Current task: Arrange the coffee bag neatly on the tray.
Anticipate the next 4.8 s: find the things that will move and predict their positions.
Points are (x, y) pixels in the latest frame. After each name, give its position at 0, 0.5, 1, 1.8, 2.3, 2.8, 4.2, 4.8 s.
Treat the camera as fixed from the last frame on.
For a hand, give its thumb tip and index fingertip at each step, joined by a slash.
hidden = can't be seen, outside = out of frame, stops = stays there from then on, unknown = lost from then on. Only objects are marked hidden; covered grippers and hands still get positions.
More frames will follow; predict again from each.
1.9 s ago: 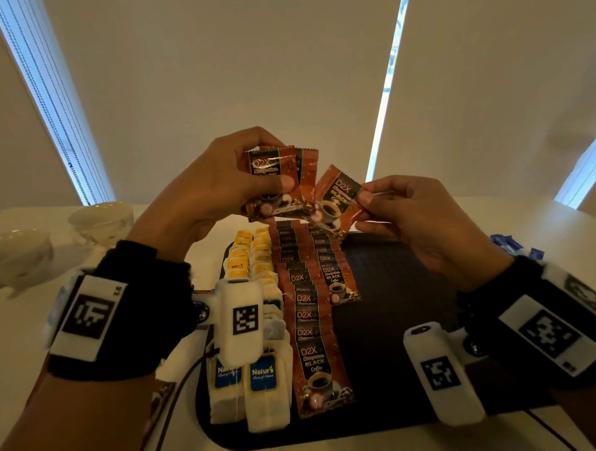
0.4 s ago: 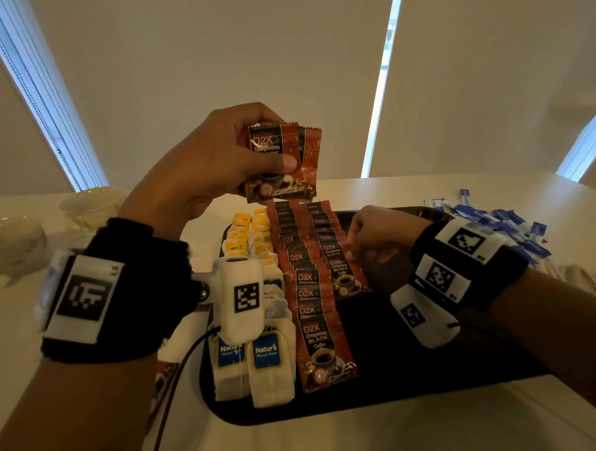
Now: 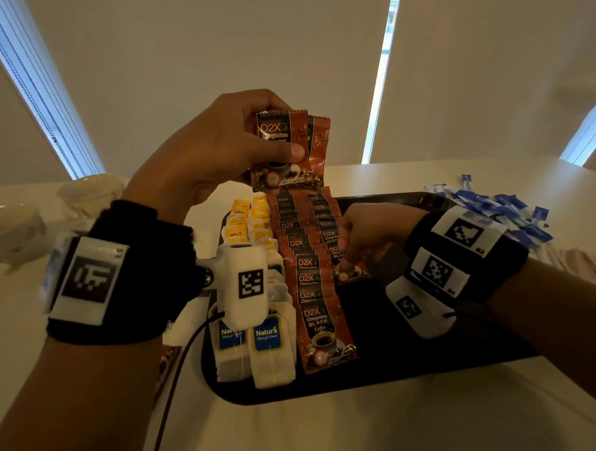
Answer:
red coffee sachet: (319, 147) (325, 153) (335, 158) (380, 258) (351, 272) (347, 271) (349, 265) (349, 265)
red coffee sachet: hidden hidden hidden (310, 158) (308, 158) (308, 159) (318, 166) (335, 210)
red coffee sachet: (281, 150) (285, 159) (295, 158) (265, 147) (265, 147) (266, 149) (275, 157) (284, 154)
left hand: (309, 150)/(305, 123) (312, 163)/(310, 137) (324, 160)/(323, 134) (294, 145)/(293, 118) (292, 146)/(292, 120) (294, 147)/(293, 123) (301, 162)/(301, 140) (310, 161)/(312, 125)
right hand: (344, 262)/(343, 253) (333, 112)/(323, 160) (332, 164)/(333, 162) (394, 250)/(387, 250) (366, 259)/(358, 247) (354, 263)/(353, 250) (317, 158)/(313, 159) (344, 193)/(341, 185)

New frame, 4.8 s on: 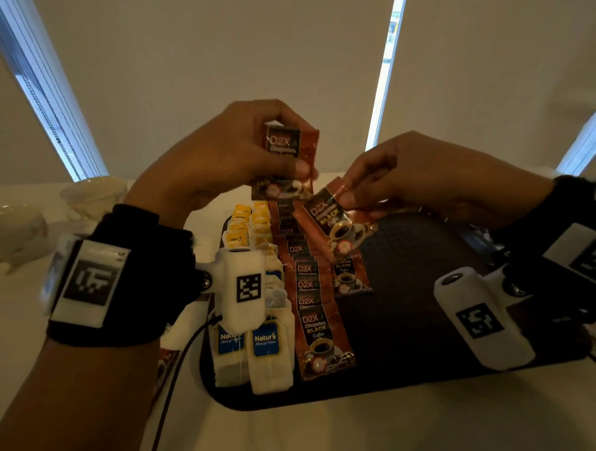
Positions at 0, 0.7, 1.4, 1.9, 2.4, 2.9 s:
red coffee sachet: (335, 219) (353, 284) (354, 284) (354, 284) hidden hidden
red coffee sachet: (286, 163) (273, 149) (283, 170) (293, 183) (362, 267) (367, 302)
left hand: (311, 170)/(314, 136) (300, 149)/(291, 127) (311, 170)/(306, 153) (311, 195)/(324, 155) (331, 193)/(334, 134) (315, 187)/(315, 123)
right hand: (344, 202)/(341, 194) (369, 268)/(371, 269) (335, 188)/(342, 206) (317, 180)/(317, 180) (383, 251)/(373, 255) (383, 284)/(380, 286)

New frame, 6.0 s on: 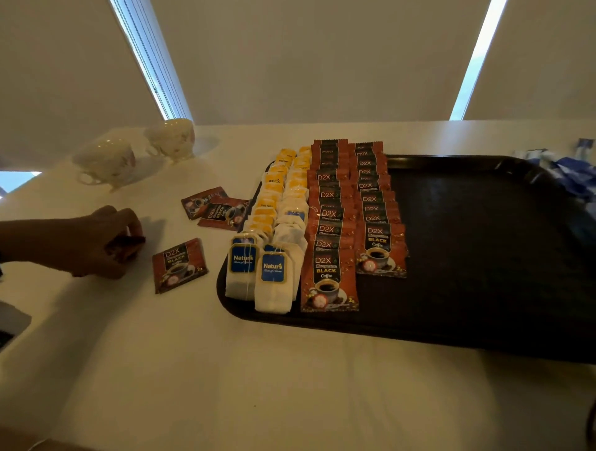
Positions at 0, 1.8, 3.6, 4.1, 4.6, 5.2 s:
red coffee sachet: hidden hidden (316, 13) hidden hidden (376, 268)
red coffee sachet: hidden hidden (298, 88) hidden hidden (340, 94)
red coffee sachet: hidden hidden (262, 41) hidden hidden (305, 70)

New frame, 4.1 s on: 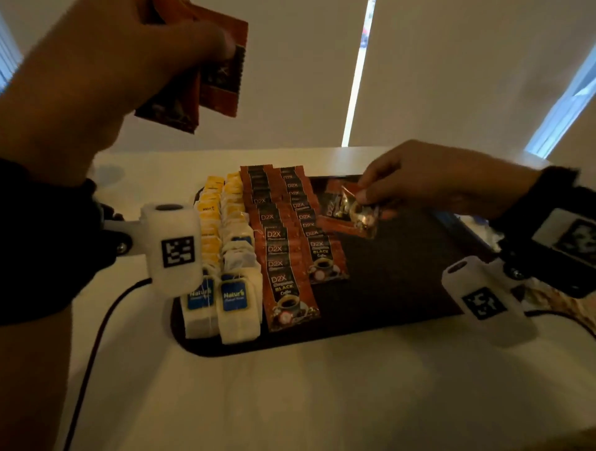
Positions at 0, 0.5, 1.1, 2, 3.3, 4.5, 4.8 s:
red coffee sachet: hidden hidden (283, 130) (289, 144) (362, 205) (350, 298) (342, 295)
red coffee sachet: hidden hidden (251, 107) (264, 120) (296, 147) (283, 132) (272, 126)

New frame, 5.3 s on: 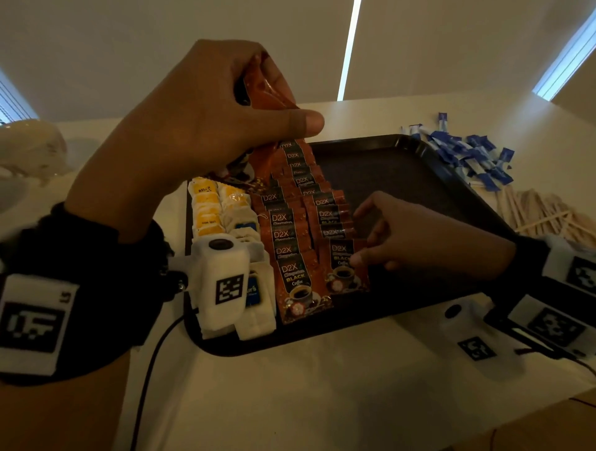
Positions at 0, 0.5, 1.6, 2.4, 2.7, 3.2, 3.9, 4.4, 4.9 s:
red coffee sachet: (344, 266) (342, 252) (341, 258) (341, 258) (341, 258) hidden hidden hidden hidden
red coffee sachet: hidden hidden hidden (321, 193) (360, 227) (351, 279) (347, 273) (348, 270) hidden
red coffee sachet: hidden hidden hidden (278, 153) (281, 139) (281, 147) (281, 152) (289, 176) (355, 260)
red coffee sachet: (264, 102) (261, 98) (266, 118) (250, 111) (239, 94) (244, 99) (247, 103) (267, 121) (258, 104)
left hand: (331, 107)/(291, 98) (324, 108)/(290, 100) (323, 101)/(294, 97) (303, 137)/(286, 114) (297, 119)/(279, 101) (302, 123)/(283, 102) (302, 129)/(286, 106) (315, 156)/(309, 139) (319, 126)/(306, 109)
right hand: (349, 258)/(348, 218) (349, 252)/(344, 207) (318, 175)/(307, 153) (338, 214)/(326, 188) (382, 224)/(367, 223) (363, 266)/(354, 234) (359, 256)/(348, 227) (312, 187)/(309, 174) (372, 247)/(359, 229)

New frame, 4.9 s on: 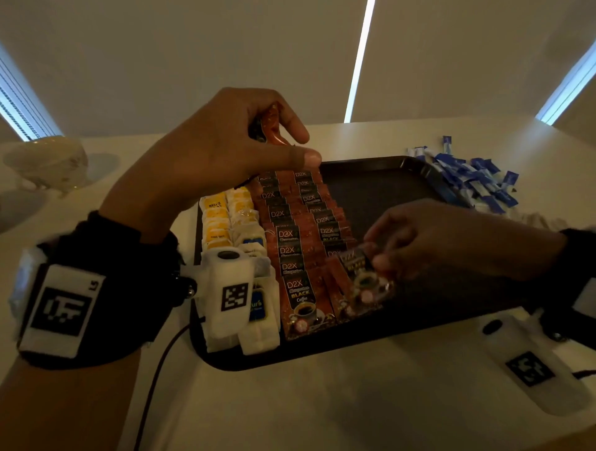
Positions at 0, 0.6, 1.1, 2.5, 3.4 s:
red coffee sachet: (359, 278) (357, 296) (355, 299) (365, 310) hidden
red coffee sachet: (270, 128) (271, 131) (272, 136) (328, 293) (303, 322)
left hand: (326, 150)/(314, 133) (325, 156)/(311, 139) (324, 166)/(311, 144) (308, 147)/(312, 136) (305, 148)/(311, 138)
right hand: (376, 265)/(363, 247) (363, 289)/(353, 250) (357, 289)/(354, 263) (348, 289)/(341, 263) (313, 320)/(305, 303)

